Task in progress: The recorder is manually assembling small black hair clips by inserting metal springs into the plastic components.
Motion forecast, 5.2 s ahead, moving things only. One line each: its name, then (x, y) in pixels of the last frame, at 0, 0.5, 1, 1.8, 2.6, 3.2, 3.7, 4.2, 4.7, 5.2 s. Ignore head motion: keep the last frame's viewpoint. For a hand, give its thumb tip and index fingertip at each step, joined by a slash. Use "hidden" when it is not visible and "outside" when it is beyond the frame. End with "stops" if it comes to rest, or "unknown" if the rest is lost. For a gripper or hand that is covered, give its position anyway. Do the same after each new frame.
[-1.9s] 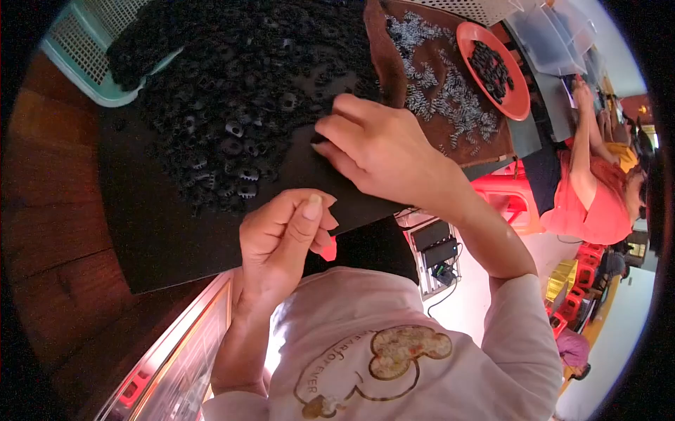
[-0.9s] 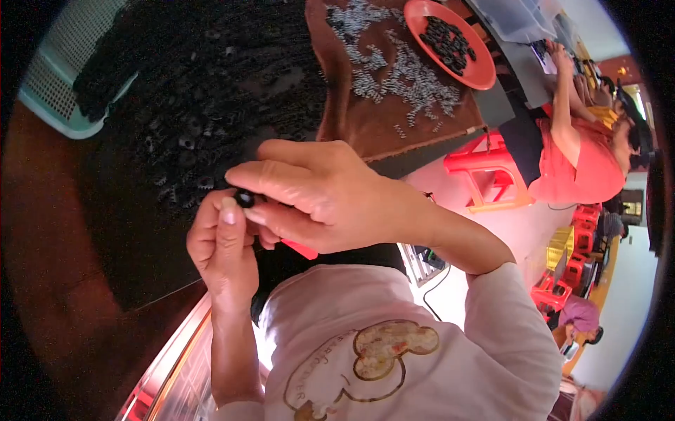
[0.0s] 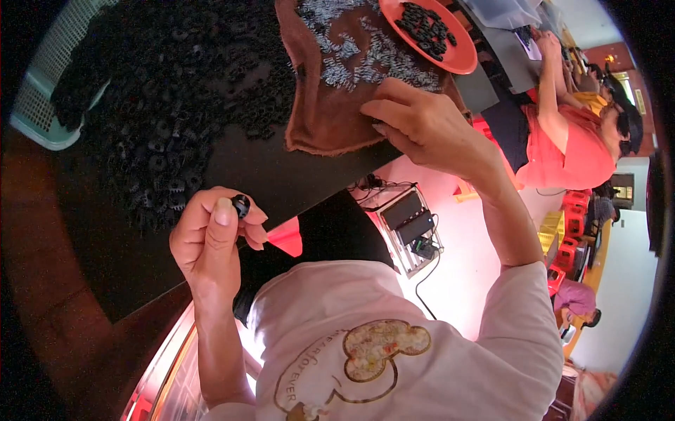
black plastic hair clip half: (241, 205) (246, 206) (243, 211) (243, 212) (233, 212) (231, 213) (242, 215) (237, 214) (228, 211) (235, 211)
small metal spring: hidden hidden (261, 196) (247, 208) hidden hidden hidden hidden hidden hidden
black plastic hair clip half: hidden hidden hidden hidden hidden hidden hidden hidden (238, 187) (239, 206)
left hand: (220, 203)/(244, 209) (227, 204)/(249, 209) (219, 208)/(247, 209) (219, 206)/(246, 208) (208, 207)/(237, 210) (205, 209)/(235, 210) (222, 212)/(244, 222) (218, 209)/(241, 218) (204, 208)/(233, 208) (209, 205)/(240, 209)
right hand: (389, 126)/(378, 113) (395, 123)/(379, 111) (285, 183)/(273, 181) (261, 199)/(239, 198) (249, 210)/(241, 197) (219, 195)/(238, 191) (238, 133)/(232, 121) (226, 145)/(227, 127) (250, 184)/(244, 179) (260, 201)/(254, 198)

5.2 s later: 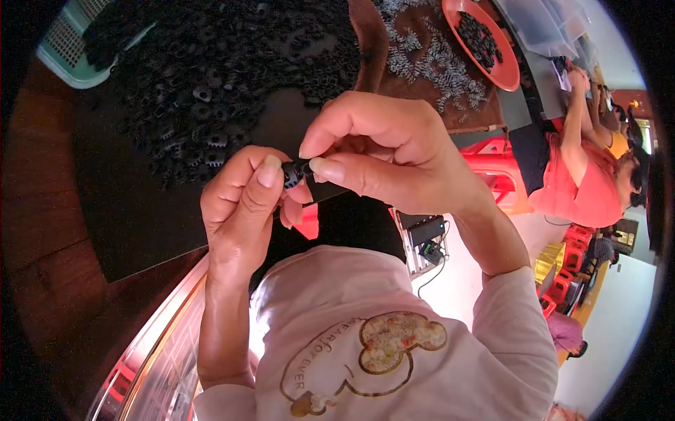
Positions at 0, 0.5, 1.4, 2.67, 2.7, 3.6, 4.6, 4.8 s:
black plastic hair clip half: (291, 175) (300, 176) (307, 180) hidden hidden (330, 177) hidden hidden
left hand: (265, 162)/(295, 174) (279, 162)/(297, 173) (293, 172)/(301, 171) (318, 167)/(323, 175) (317, 167)/(322, 176) (319, 174)/(320, 181) (324, 180)/(325, 197) (326, 178)/(324, 197)
right hand: (331, 166)/(325, 162) (328, 176)/(334, 173) (326, 185)/(326, 179) (318, 189)/(344, 166) (318, 189)/(342, 167) (331, 192)/(344, 167) (347, 82)/(344, 72) (318, 107)/(313, 93)

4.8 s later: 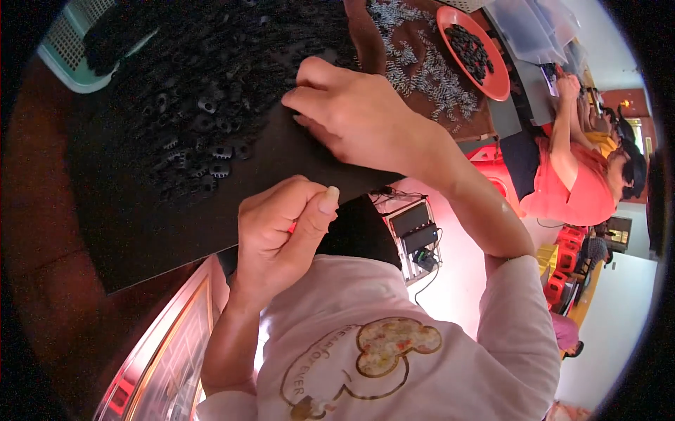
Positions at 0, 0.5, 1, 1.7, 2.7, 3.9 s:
left hand: (330, 195)/(328, 212) (332, 196)/(324, 207) (329, 190)/(322, 201) (330, 196)/(322, 204) (324, 200)/(323, 208) (290, 182)/(306, 182)
right hand: (319, 126)/(315, 113) (291, 113)/(285, 104) (299, 119)/(297, 106) (283, 119)/(279, 103) (283, 131)/(284, 108) (330, 204)/(340, 180)

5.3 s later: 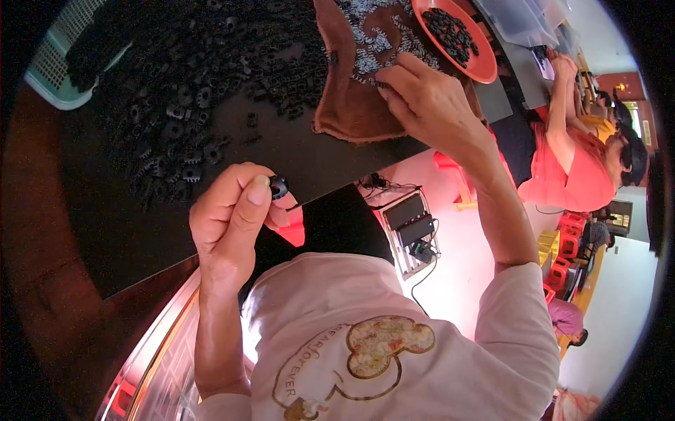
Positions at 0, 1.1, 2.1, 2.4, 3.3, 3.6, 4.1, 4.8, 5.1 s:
black plastic hair clip half: (277, 187) (255, 179) (247, 184) (234, 182) (254, 199) stops
left hand: (257, 186)/(278, 187) (226, 173)/(260, 174) (220, 178)/(254, 177) (206, 173)/(241, 181) (231, 185)/(257, 203) (233, 187)/(257, 200) stops
right hand: (390, 92)/(392, 83) (276, 162)/(276, 167) (253, 202)/(236, 169) (273, 155)/(267, 128) (270, 132)/(261, 120) (256, 134)/(253, 120) (247, 136)/(245, 119) (242, 132)/(242, 117) (238, 129)/(237, 110)

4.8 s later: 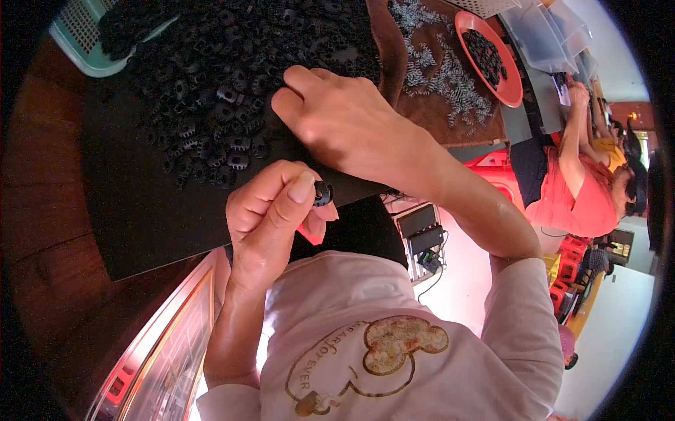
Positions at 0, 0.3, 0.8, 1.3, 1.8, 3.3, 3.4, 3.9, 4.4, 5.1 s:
black plastic hair clip half: (323, 194) (324, 193) (323, 189) (319, 187) (312, 183) (318, 182) (317, 183) (320, 184) (323, 182) (348, 206)
black plastic hair clip half: hidden hidden (322, 153) (337, 164) (329, 180) (329, 181) (327, 182) (330, 182) hidden hidden
left hand: (302, 181)/(321, 192) (303, 181)/(321, 192) (296, 174)/(320, 190) (295, 174)/(318, 183) (287, 167)/(312, 178) (304, 176)/(315, 177) (303, 176)/(315, 176) (305, 176)/(317, 176) (310, 175)/(321, 180) (342, 204)/(350, 209)
right hand: (301, 128)/(302, 114) (298, 125)/(301, 106) (332, 165)/(332, 148) (349, 177)/(353, 163) (350, 187)/(342, 176) (348, 183)/(348, 185) (347, 184)/(347, 186) (347, 186)/(351, 191) (344, 186)/(343, 182) (357, 202)/(354, 193)

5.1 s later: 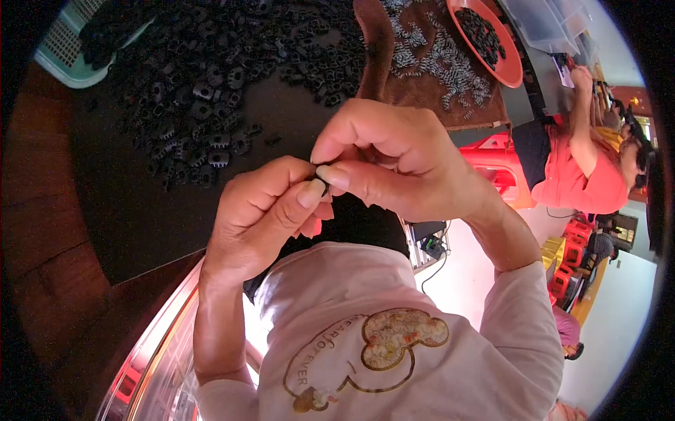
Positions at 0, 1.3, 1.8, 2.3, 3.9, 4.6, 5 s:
black plastic hair clip half: (321, 184) (308, 160) (408, 80) (468, 40) hidden hidden hidden
left hand: (314, 182)/(327, 188) (300, 161)/(314, 161) (278, 146)/(301, 140) (283, 143)/(310, 143) (276, 137)/(298, 140) (277, 135)/(296, 137) (252, 123)/(270, 112)
right hand: (329, 177)/(326, 167) (309, 181)/(330, 144) (297, 165)/(315, 142) (460, 55)/(475, 37) (258, 48)/(253, 37) (263, 50)/(252, 40) (285, 76)/(263, 32)

